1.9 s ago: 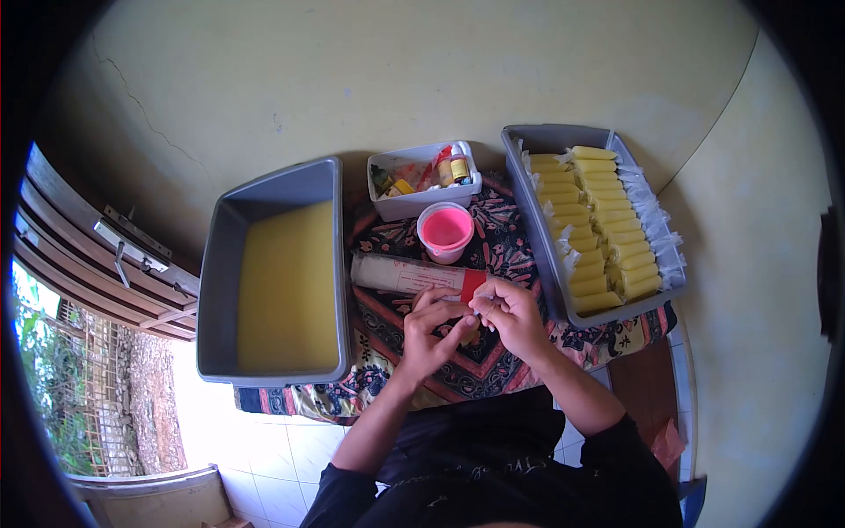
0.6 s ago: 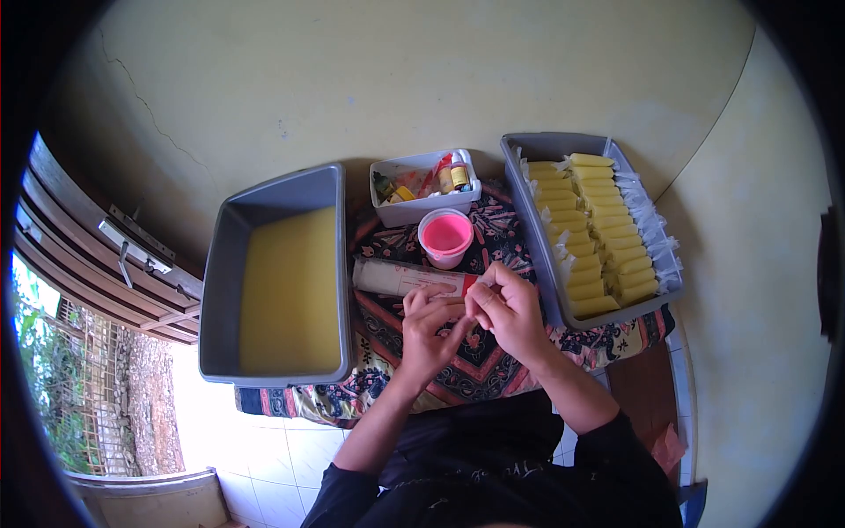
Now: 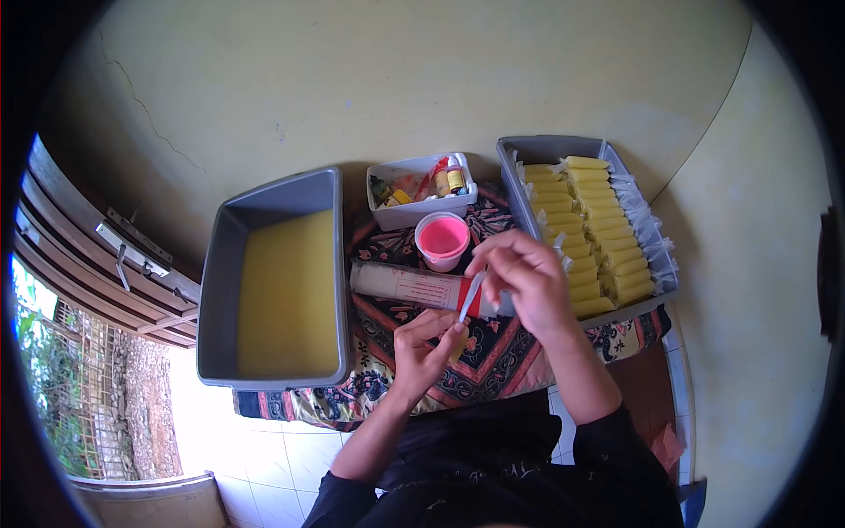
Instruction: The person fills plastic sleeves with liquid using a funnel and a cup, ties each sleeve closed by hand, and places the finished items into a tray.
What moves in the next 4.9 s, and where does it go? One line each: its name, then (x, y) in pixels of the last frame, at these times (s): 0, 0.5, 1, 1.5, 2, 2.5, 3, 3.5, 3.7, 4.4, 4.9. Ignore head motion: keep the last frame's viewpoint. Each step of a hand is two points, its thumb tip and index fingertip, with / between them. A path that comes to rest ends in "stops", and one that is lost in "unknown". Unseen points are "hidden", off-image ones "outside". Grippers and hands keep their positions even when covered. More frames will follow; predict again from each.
plastic sleeve of yellow liquid: (458, 343) (451, 292) (446, 269) (447, 290) (571, 266) (629, 255) (582, 173) (555, 149) (541, 156) stops
left hand: (459, 325)/(464, 320) (408, 276)/(419, 270) (395, 270)/(402, 264) (402, 277)/(399, 273) (535, 239)/(532, 236) (602, 260)/(599, 255) (574, 184)/(569, 178) (536, 150)/(545, 138) (519, 150)/(527, 145) (511, 155)/(515, 157) (513, 157)/(517, 159)
right hand: (486, 252)/(474, 262) (459, 313)/(460, 285) (485, 266)/(478, 251) (474, 300)/(478, 279) (584, 284)/(589, 258) (634, 259)/(634, 237) (578, 189)/(573, 181) (565, 141)/(564, 143) (556, 155)/(562, 151) (549, 178)/(554, 156) (550, 176)/(555, 161)

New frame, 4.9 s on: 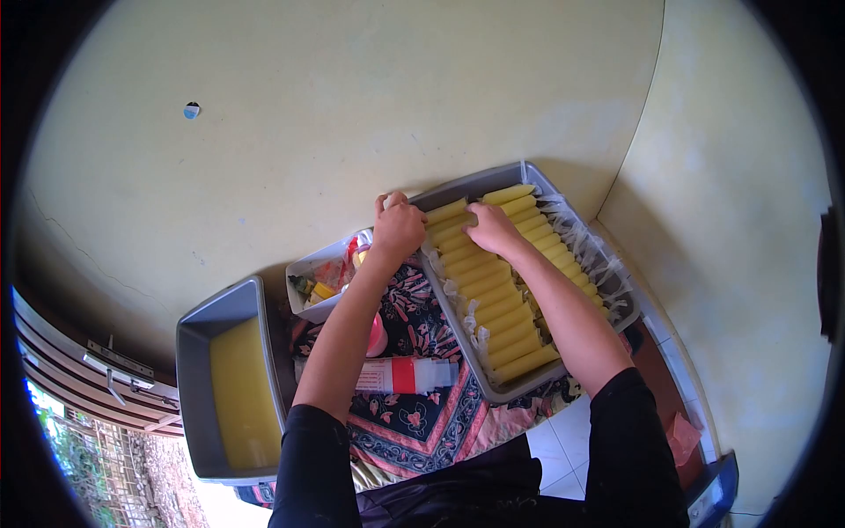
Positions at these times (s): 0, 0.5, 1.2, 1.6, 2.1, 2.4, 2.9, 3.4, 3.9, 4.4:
pack of plastic sleeves with red band: (383, 375) (383, 375) (383, 375) (383, 375) (366, 370) (374, 366) (373, 368) (372, 368) (366, 370) (364, 370)
left hand: (416, 221)/(423, 219) (417, 220)/(423, 220) (403, 230)/(405, 225) (379, 280)/(378, 269) (389, 395)/(386, 383) (411, 399)/(409, 387) (412, 399)/(410, 382) (412, 398)/(410, 382) (410, 395)/(406, 369) (401, 386)/(399, 377)
right hand: (464, 226)/(469, 206) (473, 224)/(474, 203) (463, 217)/(464, 206) (436, 236)/(435, 224) (416, 397)/(406, 385) (447, 383)/(437, 367) (448, 378)/(440, 363) (447, 380)/(443, 370) (420, 386)/(415, 372) (421, 391)/(416, 373)

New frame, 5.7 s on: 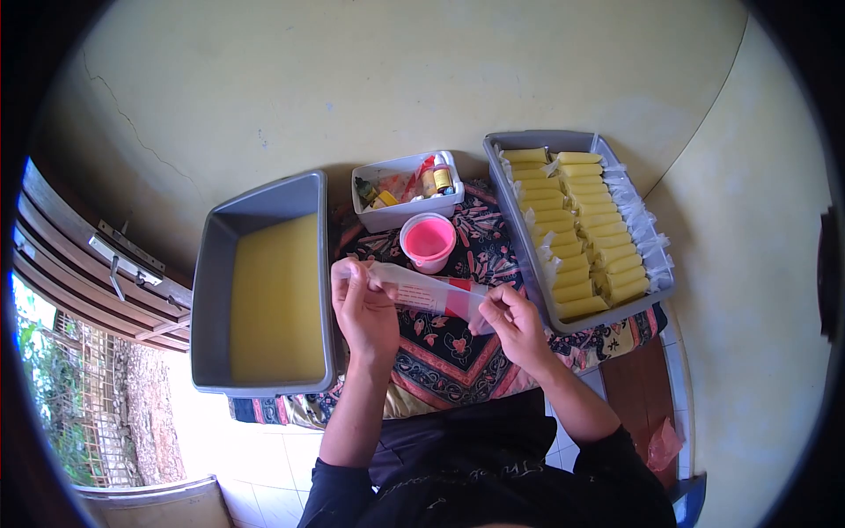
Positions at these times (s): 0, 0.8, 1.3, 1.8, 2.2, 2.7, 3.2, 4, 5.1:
clear plastic sleeve: (422, 288) (416, 290) (433, 295) (435, 297) (436, 293) (419, 289) (431, 312) (414, 309) (416, 317)
pink funnel: (428, 239) (428, 239) (428, 239) (428, 239) (428, 239) (428, 239) (428, 239) (424, 239) (451, 234)
pack of plastic sleeves with red band: (420, 293) (424, 293) (420, 292) (392, 302) stops
left hand: (352, 263)/(358, 261) (361, 272)/(361, 275) (383, 287)/(399, 281) (344, 300)/(377, 293) (379, 291)/(360, 270) (344, 274)/(339, 264) (422, 296)/(427, 293) (395, 292)/(397, 292) (413, 276)/(411, 274)
right hand: (479, 305)/(480, 307) (491, 292)/(488, 286) (465, 307)/(478, 263) (492, 291)/(489, 275) (505, 284)/(509, 287) (502, 297)/(496, 299) (440, 301)/(442, 289) (437, 254)/(435, 247) (479, 254)/(475, 244)

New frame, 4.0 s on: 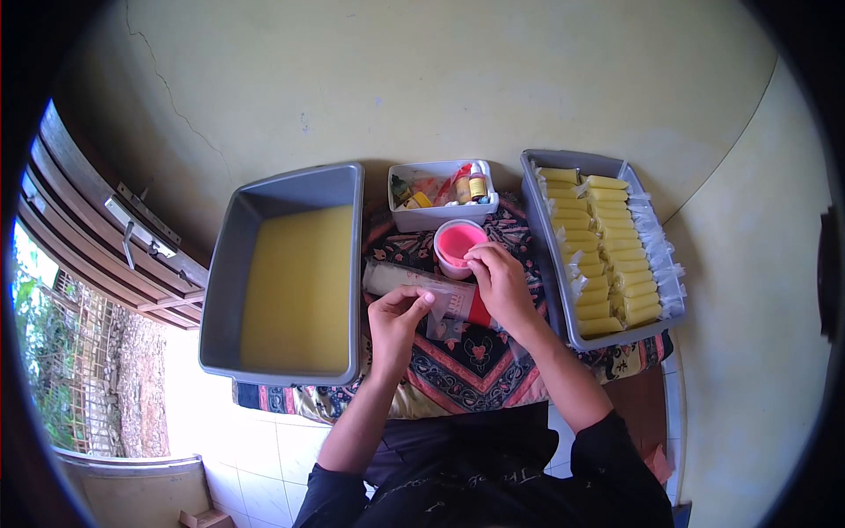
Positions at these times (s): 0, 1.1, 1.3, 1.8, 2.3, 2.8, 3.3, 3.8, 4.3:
clear plastic sleeve: (446, 312) (446, 319) (446, 320) (448, 325) (450, 328) (450, 330) (425, 323) (433, 326) (454, 329)
pink funnel: (459, 244) (494, 242) (491, 246) (486, 249) (483, 257) (468, 264) (414, 268) (426, 273) (458, 270)
translucent plastic cup: (456, 256) (456, 256) (456, 256) (456, 256) (456, 256) (456, 256) (461, 249) (473, 224) (486, 196)
left hand: (429, 292)/(431, 293) (448, 279)/(445, 277) (452, 281)/(449, 281) (451, 280)/(449, 273) (456, 284)/(454, 269) (463, 293)/(462, 276) (423, 295)/(424, 284) (431, 304)/(430, 290) (458, 305)/(459, 289)
right hand: (473, 260)/(472, 253) (521, 264)/(517, 255) (516, 273)/(513, 262) (508, 279)/(506, 271) (502, 288)/(503, 280) (493, 287)/(492, 277) (479, 248)/(485, 265) (492, 232)/(491, 250) (516, 211)/(520, 235)

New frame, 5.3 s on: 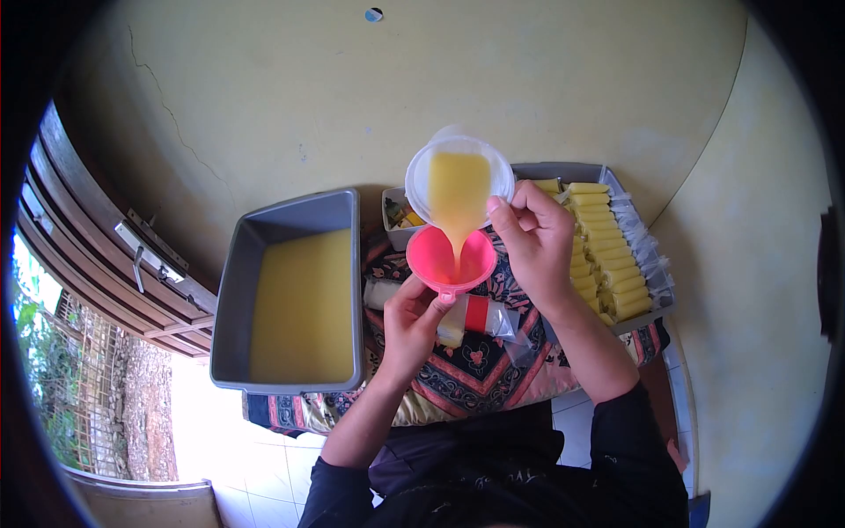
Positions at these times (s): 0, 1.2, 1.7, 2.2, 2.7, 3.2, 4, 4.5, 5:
clear plastic sleeve: (452, 326) (443, 326) (441, 326) (441, 324) (420, 315) (417, 313) (429, 311) (428, 302) (456, 297)
pink funnel: (450, 259) (444, 257) (442, 257) (441, 256) (394, 255) (391, 253) (466, 222) (449, 248) (449, 248)
translucent plastic cup: (459, 182) (451, 179) (452, 178) (454, 178) (480, 205) (451, 254) stops
left hand: (454, 292)/(453, 272) (448, 291)/(445, 268) (446, 291)/(443, 270) (445, 291)/(443, 271) (405, 280)/(407, 273) (403, 278)/(405, 271) (420, 279)/(420, 272) (427, 281)/(425, 273) (425, 274)/(441, 263)
right hand: (494, 200)/(513, 223) (483, 197)/(505, 220) (482, 196)/(503, 217) (484, 198)/(503, 220) (504, 218)/(500, 238) (466, 252)/(472, 267) (476, 243)/(484, 235) (456, 278)/(457, 259) (452, 265)/(455, 258)

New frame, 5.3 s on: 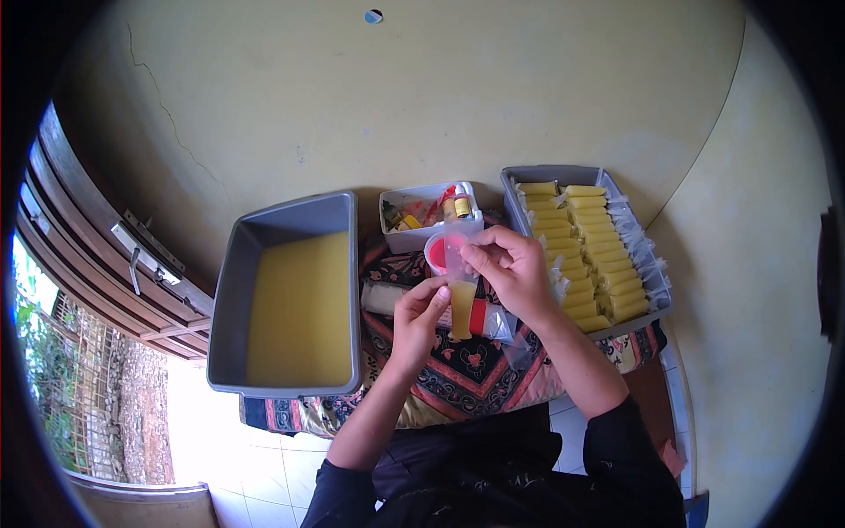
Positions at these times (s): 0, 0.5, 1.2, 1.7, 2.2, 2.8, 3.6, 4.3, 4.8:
clear plastic sleeve: (461, 296) (472, 311) (473, 310) (468, 303) (463, 281) (475, 328) (465, 328) (448, 335) (464, 316)
left hand: (446, 285)/(456, 278) (464, 298)/(473, 301) (463, 304)/(473, 307) (455, 292)/(463, 287) (437, 256)/(447, 255) (471, 317)/(492, 311) (464, 301)/(474, 319) (463, 302)/(470, 304) (467, 311)/(468, 318)
right hand: (466, 250)/(466, 249) (467, 254)/(473, 262) (465, 264)/(470, 267) (471, 265)/(471, 266) (475, 254)/(475, 250) (481, 284)/(481, 291) (497, 257)/(491, 228) (478, 303)/(477, 292) (489, 296)/(492, 296)

